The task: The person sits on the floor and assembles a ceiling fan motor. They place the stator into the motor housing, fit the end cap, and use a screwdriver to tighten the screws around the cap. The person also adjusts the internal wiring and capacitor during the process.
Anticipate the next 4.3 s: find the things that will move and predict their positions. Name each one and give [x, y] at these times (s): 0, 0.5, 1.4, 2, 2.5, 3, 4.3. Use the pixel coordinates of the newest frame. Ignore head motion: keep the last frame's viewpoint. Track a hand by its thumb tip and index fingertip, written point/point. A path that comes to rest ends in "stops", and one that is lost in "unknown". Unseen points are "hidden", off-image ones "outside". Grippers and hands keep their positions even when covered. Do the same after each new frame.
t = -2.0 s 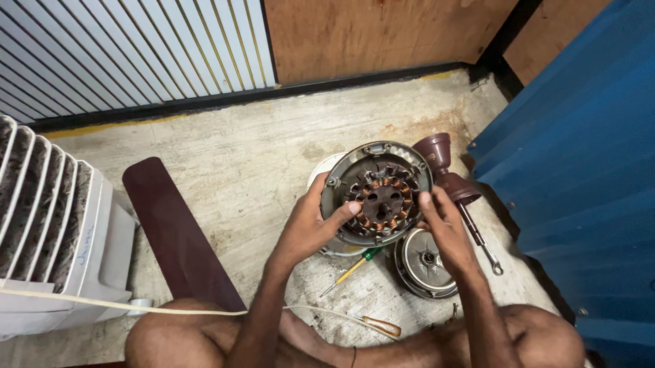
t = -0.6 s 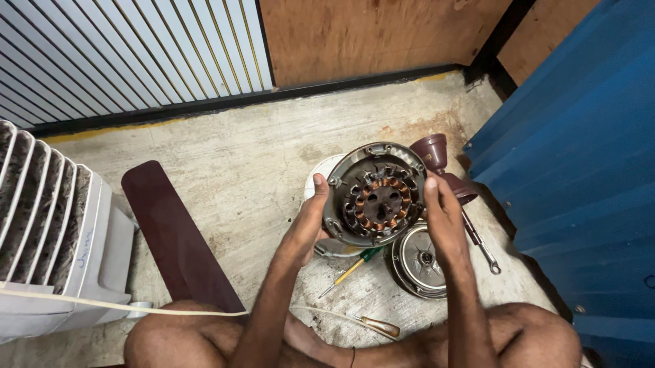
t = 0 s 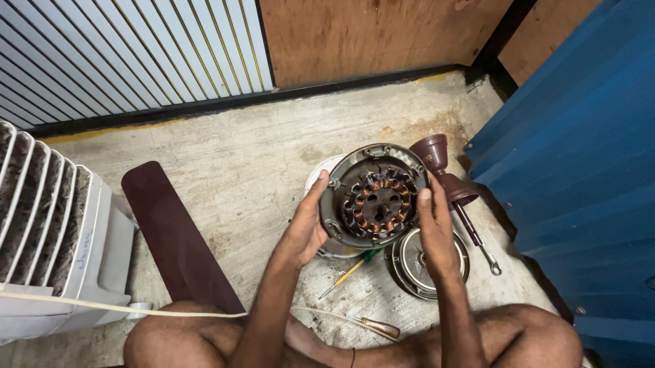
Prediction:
maroon fan motor cover with stator and capacitor: [375, 196] [374, 194] [373, 190] [377, 200] [383, 193] [443, 214] [463, 257]
left hand: [323, 175]/[348, 185] [322, 174]/[351, 177] [321, 169]/[334, 173] [323, 176]/[344, 181] [348, 187]/[349, 188] [444, 250]/[428, 205] [473, 238]/[467, 219]
right hand: [425, 194]/[430, 175] [434, 184]/[430, 178] [430, 198]/[429, 174] [422, 199]/[432, 177] [409, 205]/[433, 169] [459, 234]/[470, 196] [489, 246]/[478, 230]

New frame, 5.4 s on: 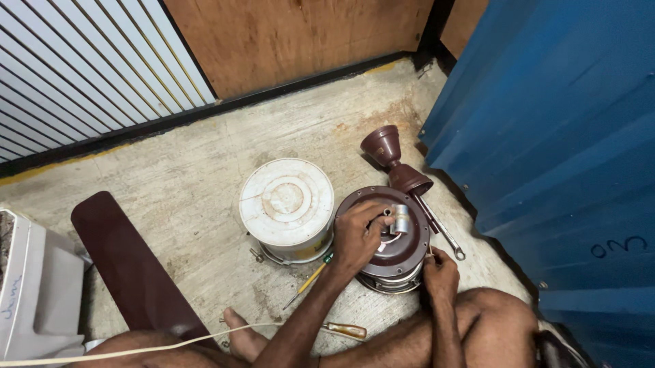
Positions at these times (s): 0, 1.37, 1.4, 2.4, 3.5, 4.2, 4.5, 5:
maroon fan motor cover with stator and capacitor: [383, 231] [391, 247] [391, 248] [390, 252] [389, 254] [353, 199] [288, 192] [286, 190]
round motor housing with silver rotor: [391, 279] hidden hidden hidden hidden hidden hidden [290, 235]
left hand: [389, 216]/[390, 206] [391, 242]/[404, 232] [391, 243]/[404, 233] [357, 251]/[351, 226] [353, 253]/[347, 251] [294, 211]/[295, 202] [225, 201]/[239, 190] [230, 190]/[241, 205]
right hand: [430, 256]/[433, 247] [437, 254]/[430, 248] [437, 254]/[428, 248] [431, 253]/[431, 246] [425, 237]/[419, 245] [413, 178]/[397, 183] [342, 163]/[350, 188] [326, 175]/[337, 180]

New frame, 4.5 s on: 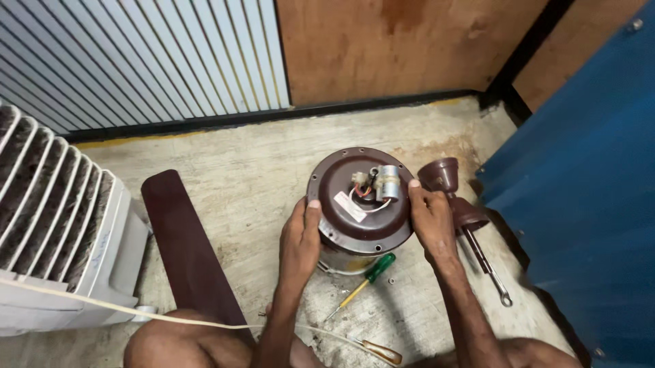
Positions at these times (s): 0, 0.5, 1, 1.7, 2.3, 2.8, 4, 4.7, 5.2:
maroon fan motor cover with stator and capacitor: [361, 200] [356, 198] [345, 189] [352, 195] stops
round motor housing with silver rotor: hidden [355, 241] [334, 234] hidden hidden hidden [344, 241] stops
left hand: [312, 198]/[319, 191] [308, 190]/[310, 206] [347, 249]/[292, 171] [355, 254]/[296, 174] [357, 253]/[295, 176] [355, 255]/[300, 176] [348, 256]/[298, 176] stops
right hand: [413, 181]/[414, 207] [398, 190]/[403, 197] [353, 171]/[349, 158] [369, 179]/[365, 155] [358, 179]/[380, 163] [355, 180]/[375, 169] [399, 207]/[400, 190] [376, 218]/[384, 188] [466, 243]/[474, 239]

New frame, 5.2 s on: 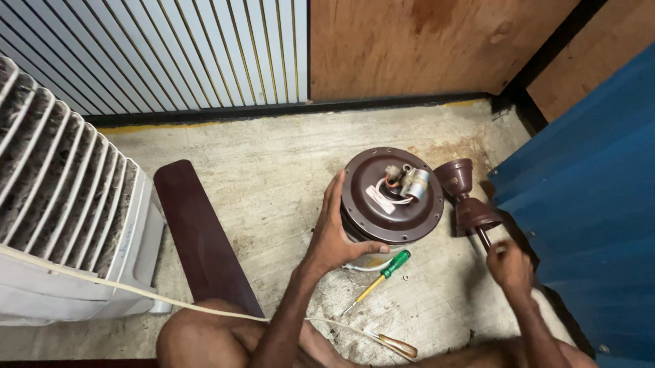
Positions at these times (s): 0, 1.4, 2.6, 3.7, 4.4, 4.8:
green and yellow screwdriver: [376, 282] [495, 167] [493, 151] [530, 138] [484, 127] [481, 128]
left hand: [387, 257]/[340, 170] [385, 239]/[352, 171] [363, 215]/[344, 172] [348, 193]/[329, 157] [367, 214]/[347, 171] [371, 243]/[352, 178]
right hand: [489, 248]/[496, 244] [469, 176]/[469, 165] [464, 163]/[471, 159] [476, 155]/[481, 148] [443, 163]/[451, 157] [445, 157]/[452, 148]

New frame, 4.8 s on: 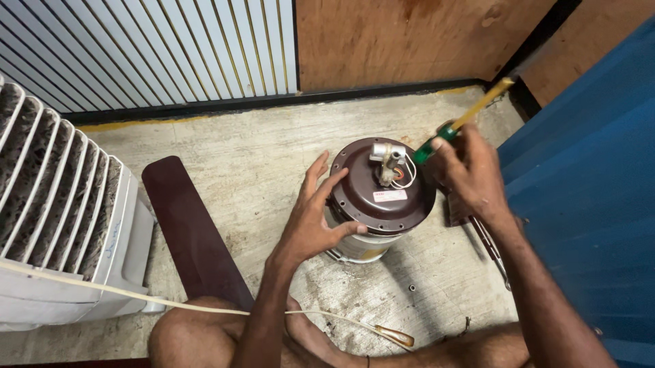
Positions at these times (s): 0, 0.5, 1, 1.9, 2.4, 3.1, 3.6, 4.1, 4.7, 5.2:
green and yellow screwdriver: [473, 112] [500, 111] [482, 88] [457, 84] [432, 107] [447, 134] [453, 158] [456, 155] [495, 116] [480, 111]
left hand: [365, 234]/[344, 170] [362, 226]/[344, 175] [357, 221]/[344, 175] [345, 191]/[341, 170] [361, 208]/[345, 175] [346, 188]/[328, 187] [340, 184]/[333, 207] [339, 184]/[336, 206] [371, 242]/[346, 165] [365, 230]/[334, 162]
right hand: [438, 144]/[445, 135] [451, 136]/[458, 122] [439, 124]/[445, 114] [411, 118]/[413, 107] [411, 131]/[411, 123] [420, 169]/[435, 173] [427, 172]/[438, 178] [427, 172]/[446, 181] [472, 124]/[460, 130] [460, 122]/[452, 134]

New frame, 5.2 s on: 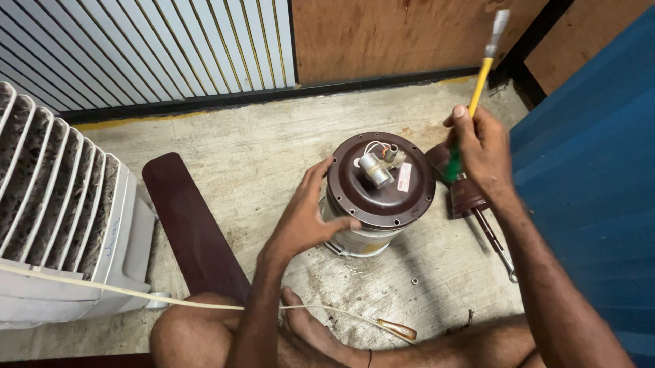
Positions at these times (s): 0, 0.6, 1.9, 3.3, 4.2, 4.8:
green and yellow screwdriver: [475, 102] [431, 153] [453, 195] [462, 209] [459, 195] [507, 98]
left hand: [360, 226]/[327, 158] [363, 241]/[326, 158] stops
right hand: [454, 114]/[447, 127] [427, 169]/[428, 159] [423, 197]/[430, 200] [438, 207]/[435, 218] [447, 189]/[438, 202] [482, 102]/[484, 99]

